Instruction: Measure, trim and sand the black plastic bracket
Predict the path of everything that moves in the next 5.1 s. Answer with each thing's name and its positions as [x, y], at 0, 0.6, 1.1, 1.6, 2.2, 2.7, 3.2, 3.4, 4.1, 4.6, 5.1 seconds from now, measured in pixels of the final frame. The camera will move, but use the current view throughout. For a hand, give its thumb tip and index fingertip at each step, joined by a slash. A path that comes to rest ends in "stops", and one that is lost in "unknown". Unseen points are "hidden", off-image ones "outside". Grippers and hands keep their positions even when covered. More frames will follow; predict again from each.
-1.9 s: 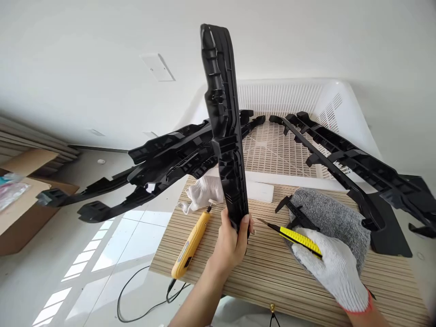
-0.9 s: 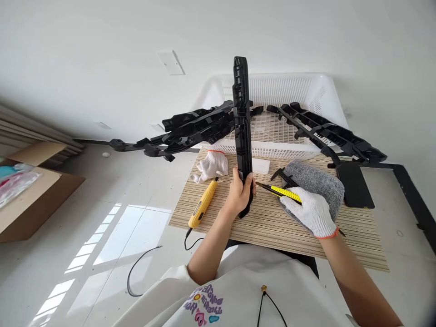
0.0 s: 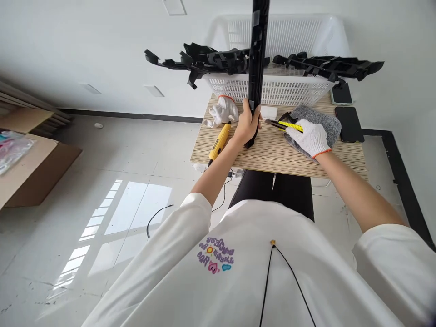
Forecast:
long black plastic bracket: [256, 64] [262, 92] [276, 87] [289, 94] [277, 87] [252, 80] [236, 90] [233, 80] [239, 79] [276, 88] [276, 81]
yellow and black utility knife: [287, 125] [306, 132] [319, 137] [325, 129] [325, 125] [306, 119] [309, 115] [310, 113] [310, 117] [316, 117] [300, 126]
left hand: [260, 107]/[256, 107] [264, 113]/[259, 100] [266, 111]/[266, 110] [288, 121]/[274, 121] [282, 115]/[269, 113] [261, 113]/[252, 113] [246, 116]/[240, 117] [243, 118]/[239, 115] [251, 119]/[242, 121] [277, 120]/[268, 118] [273, 125]/[270, 117]
right hand: [286, 130]/[294, 130] [305, 138]/[316, 138] [318, 142]/[327, 145] [329, 134]/[328, 135] [325, 130]/[328, 133] [308, 125]/[316, 127] unknown

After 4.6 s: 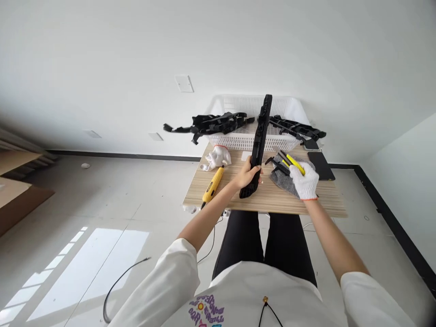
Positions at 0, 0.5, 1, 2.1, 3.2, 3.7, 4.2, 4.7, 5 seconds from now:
long black plastic bracket: [260, 144] [260, 138] [262, 135] [261, 140] [263, 137] [271, 124] [273, 123] [255, 127] [251, 130]
yellow and black utility knife: [293, 162] [283, 157] [282, 161] [281, 166] [281, 168] [279, 165] [281, 167] [294, 145] [284, 178]
left hand: [263, 166]/[256, 164] [260, 169]/[257, 162] [260, 166]/[259, 164] [262, 160]/[263, 165] [265, 181]/[262, 168] [267, 167]/[263, 164] [265, 171]/[261, 163] [274, 159]/[268, 158] [266, 166]/[266, 163]
right hand: [291, 165]/[292, 166] [281, 172]/[283, 169] [281, 171]/[282, 170] [276, 172]/[283, 174] [277, 170]/[284, 172] [276, 174]/[281, 171] [281, 170]/[285, 172] [290, 151]/[288, 146] [292, 183]/[290, 174]

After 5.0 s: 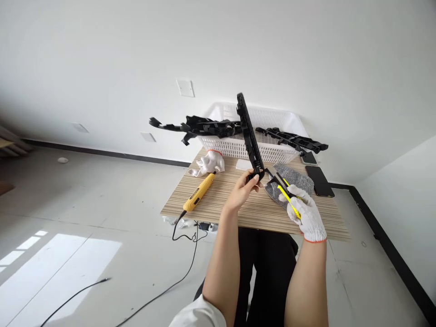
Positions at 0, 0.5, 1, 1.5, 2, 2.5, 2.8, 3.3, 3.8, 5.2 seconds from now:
long black plastic bracket: [249, 136] [249, 137] [249, 138] [247, 150] [252, 154] [257, 159] [256, 156] [250, 156] [257, 145] [255, 140]
yellow and black utility knife: [283, 191] [272, 183] [270, 194] [267, 192] [267, 199] stops
white and gray sanding block: [243, 165] [243, 165] [243, 165] [243, 165] [243, 165] [258, 168] [268, 170] [268, 176] [262, 183] [278, 171]
left hand: [262, 176]/[262, 174] [240, 167]/[254, 179] [255, 176]/[248, 176] [262, 192]/[252, 168] [261, 192]/[257, 174] [252, 194]/[252, 170] [244, 181]/[246, 165] [219, 176]/[244, 170] [242, 175]/[254, 169] [244, 179]/[240, 168]
right hand: [290, 198]/[288, 188] [276, 198]/[275, 191] [270, 196]/[275, 182] [275, 188]/[273, 183] [268, 167]/[263, 171] unknown

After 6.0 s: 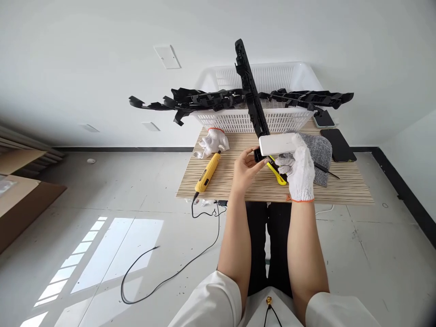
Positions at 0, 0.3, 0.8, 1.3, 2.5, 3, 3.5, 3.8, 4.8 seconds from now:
long black plastic bracket: [252, 100] [252, 104] [265, 98] [270, 104] [278, 108] [276, 110] [268, 113] [268, 111] [268, 116]
white and gray sanding block: [277, 144] [285, 147] [275, 158] [283, 152] [313, 140] [293, 137] [284, 143] [278, 147] [275, 148]
left hand: [267, 159]/[259, 148] [278, 165]/[268, 151] [271, 166]/[266, 155] [271, 169]/[265, 159] [277, 165]/[269, 151] [271, 160]/[268, 154] [268, 160]/[267, 154] stops
right hand: [299, 142]/[288, 141] [302, 147]/[302, 140] [293, 149]/[293, 144] [297, 148]/[297, 144] [301, 153]/[315, 158] [293, 151]/[296, 153] unknown

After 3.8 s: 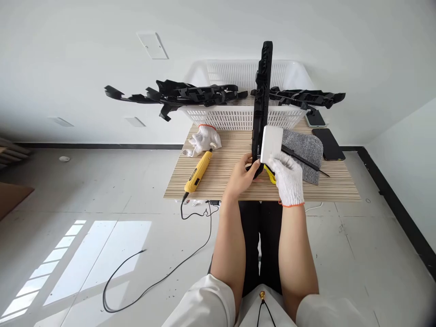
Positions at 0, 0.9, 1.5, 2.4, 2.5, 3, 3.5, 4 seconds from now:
long black plastic bracket: [262, 107] [262, 113] [259, 120] [251, 160] stops
white and gray sanding block: [272, 144] [269, 145] [279, 92] [265, 125] [270, 125] [255, 136] [254, 144] [261, 137]
right hand: [269, 152]/[272, 150] [268, 153]/[271, 151] [288, 107]/[294, 98] [281, 120]/[288, 113] [287, 120]/[292, 113] [271, 121]/[276, 117] [274, 121]/[277, 121] [277, 123]/[279, 123]

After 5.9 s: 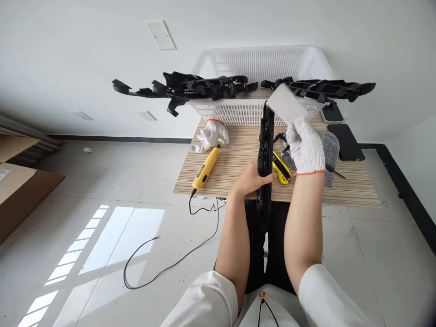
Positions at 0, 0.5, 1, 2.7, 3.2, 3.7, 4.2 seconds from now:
long black plastic bracket: [265, 171] [265, 171] [266, 171] [260, 173] [268, 167] [265, 113] [266, 133]
white and gray sanding block: [286, 104] [283, 104] [281, 108] [271, 153] [269, 124] [279, 126] [289, 127]
left hand: [278, 175]/[268, 170] [278, 177]/[269, 172] [278, 177]/[270, 174] [276, 175]/[267, 168] [287, 179]/[277, 176] [270, 165]/[271, 161] [273, 165]/[272, 158]
right hand: [292, 115]/[294, 119] [296, 119]/[297, 120] [309, 110]/[297, 112] [285, 157]/[287, 148] [266, 149]/[287, 123] unknown

